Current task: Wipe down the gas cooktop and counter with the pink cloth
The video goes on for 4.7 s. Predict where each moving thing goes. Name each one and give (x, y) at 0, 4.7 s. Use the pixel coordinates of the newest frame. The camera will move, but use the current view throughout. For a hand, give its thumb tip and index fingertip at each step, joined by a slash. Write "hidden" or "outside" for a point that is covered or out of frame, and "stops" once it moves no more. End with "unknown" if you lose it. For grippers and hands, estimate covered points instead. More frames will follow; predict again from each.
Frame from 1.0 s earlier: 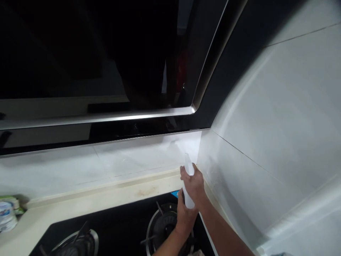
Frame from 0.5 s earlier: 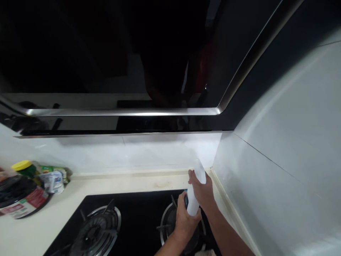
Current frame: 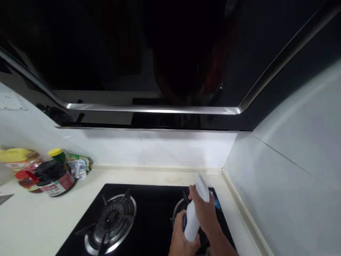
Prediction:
white spray bottle: (196, 210) (79, 232)
left hand: (201, 236)/(187, 213) (216, 239)/(233, 244)
right hand: (191, 185)/(191, 191) (238, 231)/(227, 222)

